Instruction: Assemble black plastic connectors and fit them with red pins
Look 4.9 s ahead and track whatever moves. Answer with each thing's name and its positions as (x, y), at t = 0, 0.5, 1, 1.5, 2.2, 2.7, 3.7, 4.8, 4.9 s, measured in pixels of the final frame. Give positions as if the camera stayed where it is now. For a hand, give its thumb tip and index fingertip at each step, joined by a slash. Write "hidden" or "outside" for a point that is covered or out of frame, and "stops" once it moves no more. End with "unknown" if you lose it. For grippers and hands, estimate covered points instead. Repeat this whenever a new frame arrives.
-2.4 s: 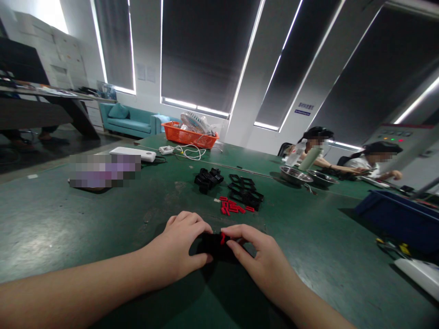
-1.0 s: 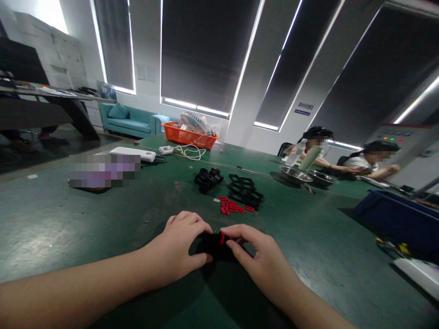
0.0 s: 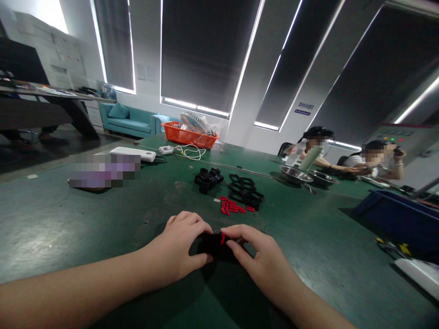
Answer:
right hand: (231, 243)/(220, 236) (231, 242)/(219, 235) (231, 243)/(220, 236) (231, 243)/(220, 236) (231, 243)/(220, 236) (231, 242)/(219, 235) (231, 243)/(219, 236) (234, 252)/(226, 238) (236, 251)/(227, 237)

